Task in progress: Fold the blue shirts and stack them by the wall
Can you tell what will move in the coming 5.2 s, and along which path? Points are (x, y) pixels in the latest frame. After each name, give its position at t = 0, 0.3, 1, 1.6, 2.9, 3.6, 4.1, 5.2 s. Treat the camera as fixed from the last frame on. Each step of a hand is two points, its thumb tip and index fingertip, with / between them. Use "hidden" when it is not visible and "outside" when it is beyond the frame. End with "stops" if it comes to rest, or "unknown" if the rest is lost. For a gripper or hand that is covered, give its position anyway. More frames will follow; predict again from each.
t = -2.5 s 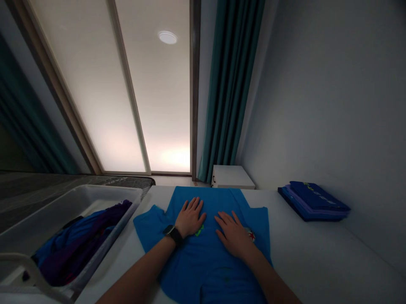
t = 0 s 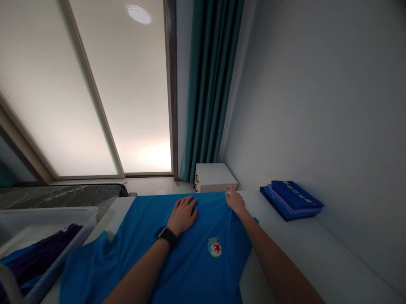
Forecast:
left hand: (197, 208)/(198, 200) (198, 208)/(198, 200) (212, 202)/(213, 194) (220, 206)/(220, 198) (221, 206)/(220, 195) (221, 206)/(219, 195) (223, 206)/(221, 196) (209, 205)/(207, 195)
right hand: (228, 193)/(228, 189) (230, 202)/(228, 195) (233, 204)/(229, 198) (234, 202)/(231, 195) (231, 200)/(229, 195) (250, 218)/(245, 213) (249, 220)/(247, 218) (230, 227)/(230, 213)

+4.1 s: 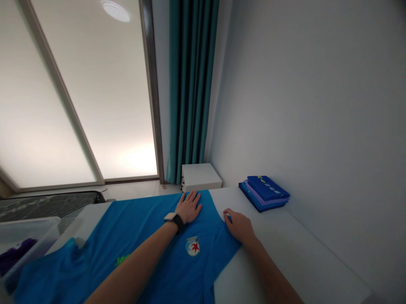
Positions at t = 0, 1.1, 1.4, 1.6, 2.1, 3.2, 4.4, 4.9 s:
left hand: (202, 204)/(201, 195) (187, 205)/(187, 195) (153, 208)/(152, 198) (139, 208)/(137, 198) (130, 206)/(122, 200) (164, 216)/(160, 204) (195, 249)/(198, 229) (214, 281)/(223, 249)
right hand: (226, 215)/(224, 214) (207, 223)/(209, 210) (207, 225)/(209, 211) (207, 225)/(210, 211) (207, 225)/(210, 211) (208, 223)/(210, 210) (236, 248)/(228, 245) (234, 245)/(225, 242)

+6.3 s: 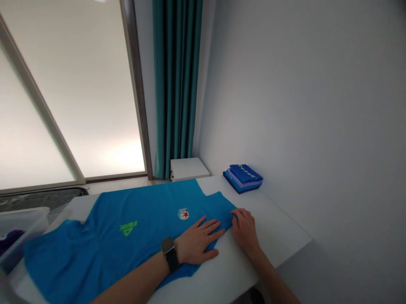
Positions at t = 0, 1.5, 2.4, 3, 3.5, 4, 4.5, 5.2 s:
left hand: (218, 255)/(227, 230) (216, 237)/(222, 222) (205, 196)/(207, 196) (204, 194)/(204, 196) (204, 195)/(205, 195) (204, 196)/(203, 196) (204, 194)/(203, 195) (203, 191)/(202, 196)
right hand: (235, 217)/(230, 214) (213, 205)/(214, 195) (215, 204)/(213, 195) (216, 191)/(214, 188) (214, 190)/(208, 187) (215, 192)/(211, 189) (214, 187)/(213, 189) (215, 189)/(215, 192)

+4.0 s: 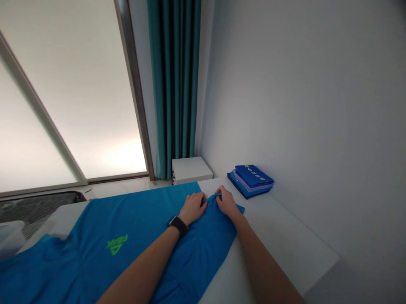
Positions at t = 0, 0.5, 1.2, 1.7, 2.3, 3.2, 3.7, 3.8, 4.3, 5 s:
bright blue T-shirt with green logo: (149, 239) (150, 239) (150, 240) (150, 240) (149, 239) (149, 240) (149, 241) (148, 242) (147, 245) (144, 249)
left hand: (207, 202)/(206, 202) (207, 200)/(206, 201) (206, 197)/(205, 202) (207, 200)/(207, 201) (208, 202)/(207, 196) (204, 201)/(206, 194) (207, 241)/(208, 218) (206, 253)/(208, 226) (200, 249)/(203, 225) (197, 301)/(203, 256)
right hand: (220, 197)/(215, 193) (218, 192)/(217, 194) (219, 194)/(219, 197) (221, 192)/(220, 189) (211, 202)/(214, 192) (224, 199)/(225, 192) (223, 199)/(225, 192) (223, 199)/(225, 192) (203, 230)/(203, 214) (203, 241)/(204, 219)

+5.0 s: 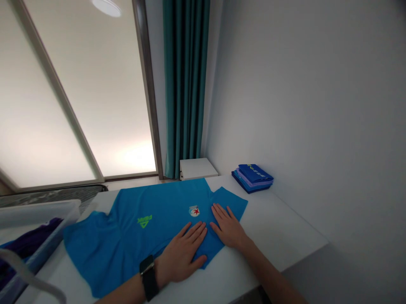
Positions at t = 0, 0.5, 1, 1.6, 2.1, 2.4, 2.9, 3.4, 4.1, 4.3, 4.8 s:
left hand: (207, 258)/(211, 230) (207, 258)/(213, 232) (206, 258)/(214, 232) (206, 258)/(214, 232) (206, 257)/(214, 232) (206, 256)/(214, 232) (206, 258)/(213, 231) (206, 259)/(212, 231) (188, 207)/(189, 206) (187, 197)/(185, 199) (188, 197)/(188, 199)
right hand: (211, 222)/(211, 207) (218, 216)/(218, 204) (237, 208)/(240, 199) (240, 209)/(242, 201) (246, 203)/(246, 198) (246, 202)/(245, 200) (221, 184)/(220, 178) (191, 195)/(188, 191) (219, 193)/(214, 191) (218, 193)/(213, 192) (218, 197)/(212, 192)

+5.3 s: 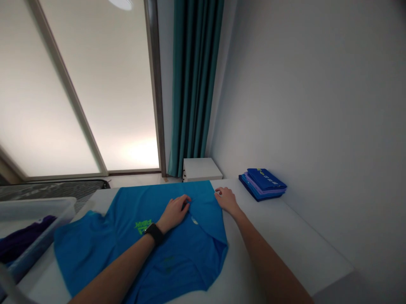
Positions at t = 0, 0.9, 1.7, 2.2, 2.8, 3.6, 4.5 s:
left hand: (189, 204)/(191, 203) (178, 202)/(179, 203) (175, 200)/(176, 200) stops
right hand: (216, 194)/(215, 193) (211, 189)/(209, 191) (218, 193)/(215, 193) (216, 195)/(216, 197) (195, 216)/(189, 210) (204, 235)/(195, 222) (221, 264)/(219, 266)

